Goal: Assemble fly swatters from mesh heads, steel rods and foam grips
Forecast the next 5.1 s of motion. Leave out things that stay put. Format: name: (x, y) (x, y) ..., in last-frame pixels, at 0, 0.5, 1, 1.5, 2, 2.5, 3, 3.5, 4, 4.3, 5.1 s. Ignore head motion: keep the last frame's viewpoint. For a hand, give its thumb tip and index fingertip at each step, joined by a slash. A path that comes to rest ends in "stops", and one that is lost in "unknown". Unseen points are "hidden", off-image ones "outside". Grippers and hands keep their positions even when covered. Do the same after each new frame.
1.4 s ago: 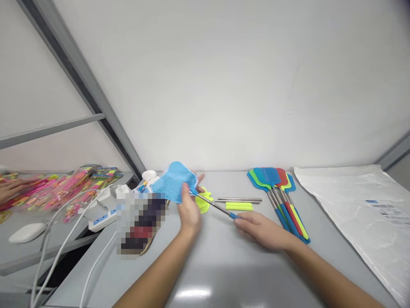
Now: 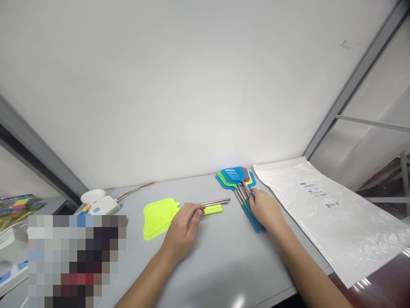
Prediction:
neon yellow mesh swatter head: (159, 216) (159, 216) (155, 221) (149, 223) (175, 273) (168, 273) stops
telescopic steel rod: (216, 200) (216, 200) (216, 200) (216, 200) (196, 212) (201, 210) (211, 192) (231, 187) (225, 212) hidden (199, 231)
neon yellow foam grip: (213, 210) (213, 210) (213, 210) (213, 210) (213, 210) (214, 223) (214, 219) (211, 226) (225, 230) (226, 228) (235, 242)
left hand: (199, 212)/(206, 212) (185, 205)/(189, 201) (170, 209)/(172, 202) (179, 206)/(180, 209) (212, 226)/(205, 234) (208, 227)/(203, 224) (206, 223)/(203, 221) (211, 218)/(208, 219) (231, 236)/(227, 233) (230, 235)/(231, 233) (227, 238)/(224, 240)
right hand: (253, 195)/(251, 194) (246, 195)/(247, 192) (210, 203)/(211, 205) (211, 201)/(213, 206) (211, 201)/(212, 204) (208, 206)/(210, 208) (218, 187)/(219, 189) (236, 176)/(234, 189) (227, 184)/(238, 207) (217, 194)/(231, 216) (222, 218)/(220, 234)

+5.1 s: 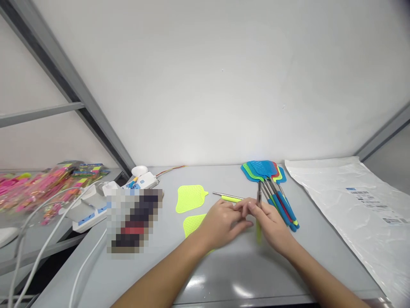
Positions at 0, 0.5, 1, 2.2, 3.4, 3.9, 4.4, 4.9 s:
neon yellow mesh swatter head: (195, 228) (195, 228) (195, 228) (202, 250) (199, 231) (204, 226) (204, 221) (203, 222)
telescopic steel rod: (259, 200) (267, 204) (248, 199) (234, 209) (242, 239) (243, 235) (243, 230) (243, 230)
neon yellow foam grip: (259, 231) (251, 226) (248, 220) (248, 223) (259, 245) (260, 241) (259, 236) (258, 236)
left hand: (251, 225)/(248, 226) (237, 211)/(237, 212) (248, 194)/(257, 204) (218, 215)/(222, 212) (222, 240)/(221, 242) (226, 232)/(222, 234) (226, 227)/(223, 229) (226, 227)/(222, 229)
right hand: (250, 205)/(246, 220) (256, 205)/(254, 221) (236, 218)/(238, 227) (244, 224)/(241, 227) (257, 247)/(248, 237) (259, 243)/(248, 234) (259, 238)/(249, 231) (257, 238)/(248, 232)

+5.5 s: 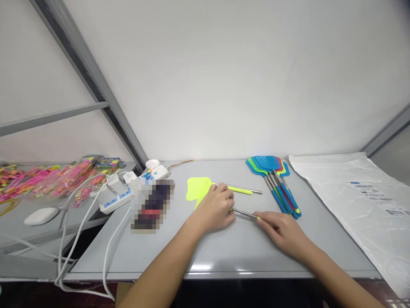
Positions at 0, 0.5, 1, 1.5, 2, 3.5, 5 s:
neon yellow mesh swatter head: (210, 205) (209, 205) (208, 205) (215, 179) (209, 157) (225, 166) (189, 135)
telescopic steel rod: (246, 214) (244, 214) (242, 213) (247, 197) (242, 181) (237, 197) (217, 181)
neon yellow foam grip: (260, 219) (258, 220) (260, 213) (262, 206) (257, 194) (247, 223) (248, 233)
left hand: (232, 211)/(229, 212) (230, 211)/(229, 212) (230, 213)/(227, 213) (241, 213)/(237, 210) (215, 160)/(224, 158) (234, 178)/(239, 192) (212, 165)/(220, 180)
right hand: (260, 221)/(251, 218) (258, 222)/(252, 215) (259, 217)/(252, 212) (260, 207)/(254, 200) (254, 196)/(247, 187) (233, 189)/(234, 204) (227, 201)/(234, 217)

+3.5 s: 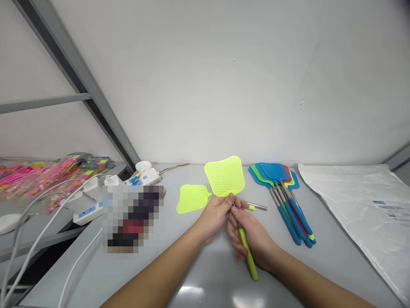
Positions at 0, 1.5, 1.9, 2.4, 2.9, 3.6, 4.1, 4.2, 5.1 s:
neon yellow mesh swatter head: (225, 176) (183, 137) (198, 130) (166, 126) (152, 109) (103, 78) (59, 54) (47, 48) outside
telescopic steel rod: (238, 218) (213, 196) (222, 194) (205, 189) (199, 184) (189, 183) (184, 175) (183, 173) (170, 166)
neon yellow foam grip: (249, 255) (251, 272) (249, 274) (258, 279) (253, 281) (264, 295) (274, 280) (278, 276) hidden
left hand: (235, 193)/(240, 211) (208, 176)/(217, 195) (227, 194)/(237, 214) (204, 179)/(214, 196) (204, 181)/(213, 202) (200, 198)/(216, 212) (194, 181)/(207, 199) (191, 177)/(204, 194) (234, 198)/(251, 214)
right hand: (232, 207)/(233, 225) (225, 221)/(233, 243) (228, 220)/(235, 241) (225, 228)/(234, 250) (223, 231)/(235, 254) (227, 237)/(239, 269) (226, 227)/(247, 254) (228, 224)/(249, 251) (262, 237)/(270, 248)

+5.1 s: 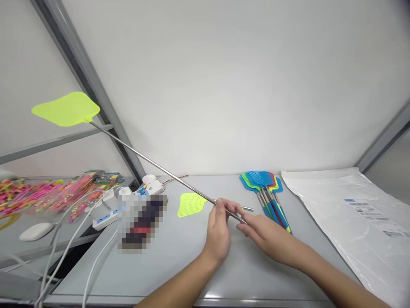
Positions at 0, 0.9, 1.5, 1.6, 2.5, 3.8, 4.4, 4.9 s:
neon yellow mesh swatter head: (68, 110) (20, 93) (73, 103) (98, 99) (122, 136) (70, 162) (107, 186) (166, 198)
telescopic steel rod: (173, 176) (160, 179) (172, 180) (183, 176) (186, 187) (174, 207) (192, 224) (221, 232)
neon yellow foam grip: hidden (262, 253) (258, 251) (260, 249) (256, 247) (257, 255) (262, 261) (261, 260)
left hand: (216, 197)/(230, 208) (201, 200)/(211, 210) (223, 210)/(222, 227) (238, 220)/(235, 238) (232, 215)/(229, 234) (208, 218)/(211, 238) (177, 203)/(181, 221) (224, 224)/(224, 249)
right hand: (240, 226)/(248, 235) (255, 252)/(260, 263) (255, 249)/(256, 262) (256, 248)/(259, 262) (253, 246)/(258, 262) (252, 255)/(261, 270) (251, 258)/(256, 270) (251, 255)/(262, 270)

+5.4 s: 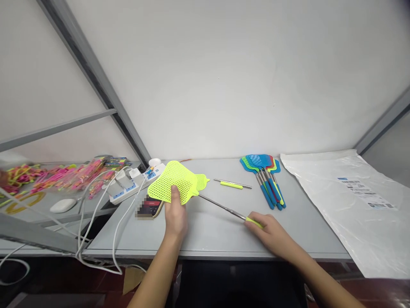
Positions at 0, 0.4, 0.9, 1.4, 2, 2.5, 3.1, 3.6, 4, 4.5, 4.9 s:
neon yellow mesh swatter head: (174, 183) (206, 190) (211, 184) (224, 163) (270, 151) (265, 157) (261, 158) stops
telescopic steel rod: (223, 207) (237, 211) (237, 207) (243, 186) (278, 167) (270, 170) (268, 171) stops
telescopic steel rod: (233, 184) (233, 184) (233, 184) (233, 184) (233, 184) (233, 184) (233, 184) (233, 184) (225, 184) (225, 184) (223, 168)
neon yellow foam grip: (255, 223) (255, 222) (250, 217) (251, 197) (282, 177) (274, 177) (276, 191) stops
neon yellow foam grip: (231, 185) (231, 185) (231, 185) (231, 185) (231, 185) (231, 185) (231, 185) (231, 185) (225, 185) (225, 187) (219, 169)
left hand: (174, 186)/(181, 180) (212, 194)/(213, 191) (218, 187)/(221, 188) (242, 171)/(248, 185) (232, 174)/(238, 185) (230, 175)/(233, 186) (227, 174)/(229, 185) (193, 168)/(196, 172) (200, 191)/(204, 184) (207, 190)/(211, 193) (220, 165)/(223, 173)
right hand: (246, 221)/(250, 232) (245, 218)/(252, 229) (245, 215)/(249, 228) (248, 196)/(245, 203) (282, 174)/(281, 180) (273, 174)/(272, 177) (272, 175)/(272, 177) (240, 181)/(240, 181) (226, 184)/(227, 183) (231, 185)/(226, 188) (219, 170)/(217, 175)

